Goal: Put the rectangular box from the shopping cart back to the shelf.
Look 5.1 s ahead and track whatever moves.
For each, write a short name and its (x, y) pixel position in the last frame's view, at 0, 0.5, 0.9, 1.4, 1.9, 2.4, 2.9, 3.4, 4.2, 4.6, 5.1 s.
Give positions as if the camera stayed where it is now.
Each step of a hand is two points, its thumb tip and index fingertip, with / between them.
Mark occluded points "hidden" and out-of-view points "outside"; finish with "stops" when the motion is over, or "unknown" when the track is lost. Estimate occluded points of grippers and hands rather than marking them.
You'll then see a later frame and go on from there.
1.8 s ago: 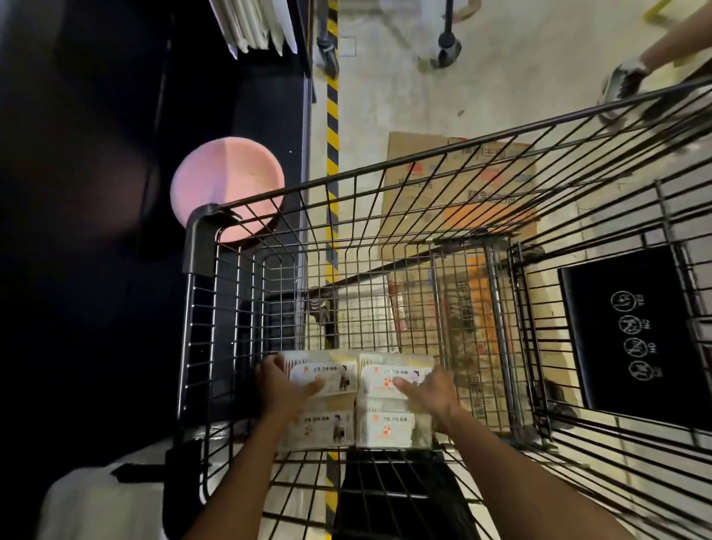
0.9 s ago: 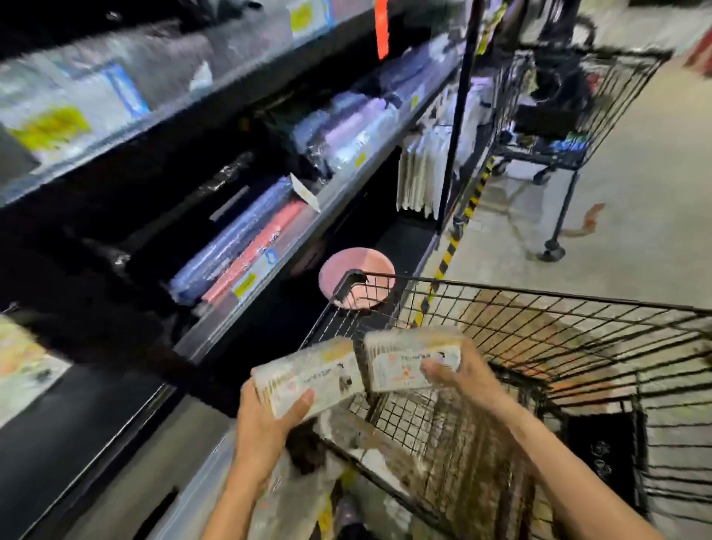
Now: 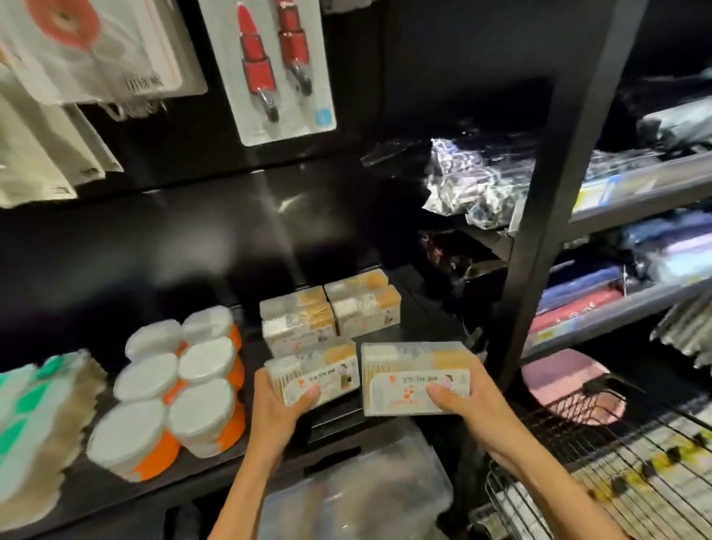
clear rectangular box of cotton swabs and picks: (315, 374) (299, 362) (302, 354) stops
clear rectangular box of cotton swabs and picks: (416, 379) (380, 362) (381, 360) (391, 354) (391, 342) (392, 338) (377, 328) stops
left hand: (320, 390)/(291, 367) (306, 382)/(285, 363) (303, 371)/(279, 353) (293, 378)/(254, 366) (358, 418)/(358, 399) (359, 422)/(359, 405) (359, 423)/(358, 403) (360, 422)/(360, 403) (578, 486)/(583, 464) (662, 502)/(636, 472) (564, 504)/(546, 474)
right hand: (428, 391)/(430, 356) (393, 371)/(403, 342) (391, 369)/(403, 342) (402, 363)/(409, 338) (403, 352)/(416, 328) (404, 352)/(420, 324) (393, 341)/(400, 316) (394, 342)/(399, 314) (603, 492)/(608, 473) outside outside

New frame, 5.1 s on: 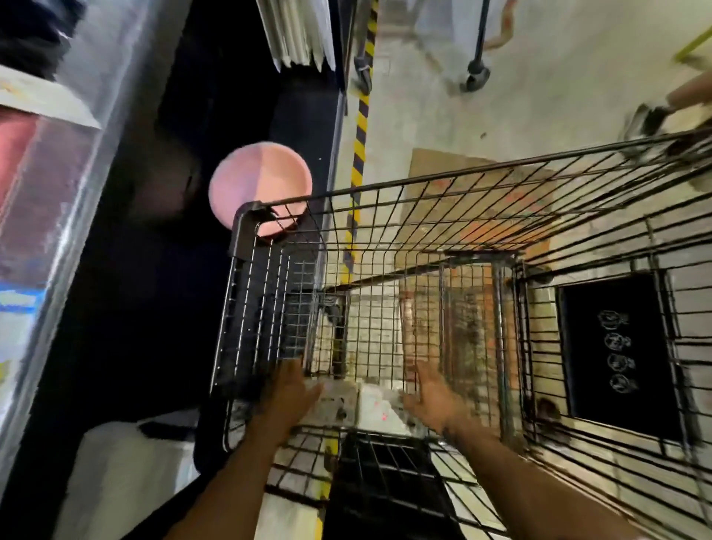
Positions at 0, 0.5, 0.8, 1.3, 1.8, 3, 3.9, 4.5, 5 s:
clear rectangular box of cotton swabs and picks: (330, 404) (328, 404) (329, 395) (319, 374) (277, 475) hidden hidden hidden hidden
clear rectangular box of cotton swabs and picks: (389, 410) (392, 413) (396, 411) (404, 377) (457, 373) hidden hidden hidden outside
left hand: (323, 377)/(296, 358) (325, 411)/(287, 377) (329, 405)/(304, 384) (330, 376)/(301, 366) (283, 483)/(240, 459) unknown
right hand: (397, 394)/(412, 361) (388, 415)/(415, 421) (390, 398)/(418, 425) (410, 379)/(414, 376) (463, 356)/(458, 333) unknown

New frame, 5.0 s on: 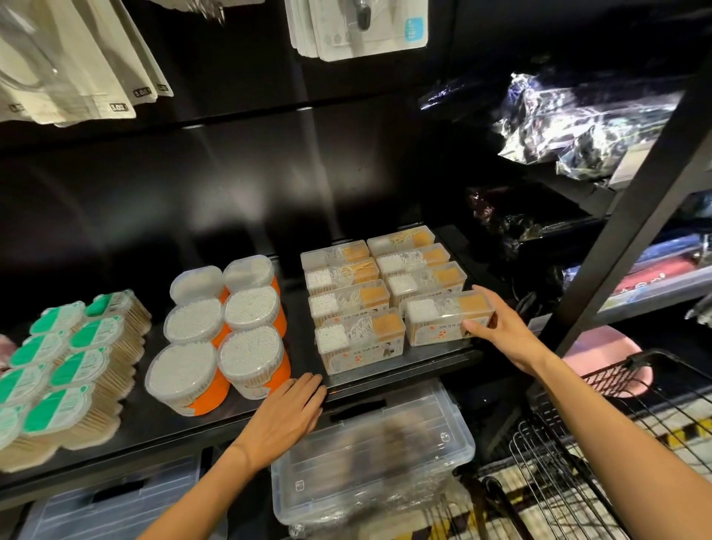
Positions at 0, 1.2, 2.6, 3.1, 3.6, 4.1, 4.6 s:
left hand: (323, 399)/(324, 393) (324, 400)/(326, 391) (213, 471)/(219, 457) (182, 409)/(142, 357) (200, 404)/(156, 364) (153, 341)/(134, 325) (178, 323)/(179, 318)
right hand: (462, 325)/(469, 290) (472, 307)/(464, 296) (452, 298)/(473, 278) (198, 391)/(260, 329) (195, 388)/(238, 334) (239, 316)/(271, 282) (259, 304)/(281, 293)

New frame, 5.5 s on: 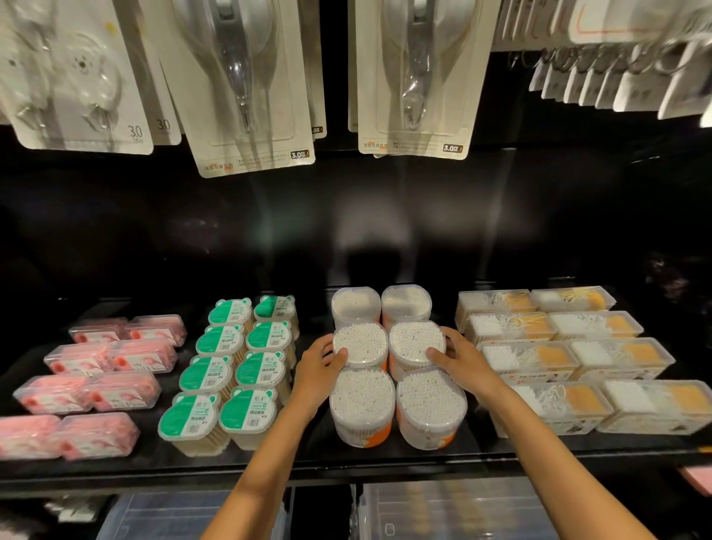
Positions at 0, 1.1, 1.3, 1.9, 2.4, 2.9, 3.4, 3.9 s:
round cotton swab tub with orange label: (417, 346) (399, 350) stops
toothpick holder with green bear lid: (194, 423) (196, 423) (204, 422) (206, 418) stops
toothpick holder with green bear lid: (250, 418) (256, 418) (259, 418) (267, 416) stops
left hand: (343, 351)/(335, 334) (195, 459)/(177, 393) (208, 461)/(186, 409) (212, 451)/(190, 404) stops
right hand: (424, 351)/(431, 330) (227, 454)/(272, 397) (240, 451)/(269, 407) (249, 449)/(276, 403) stops

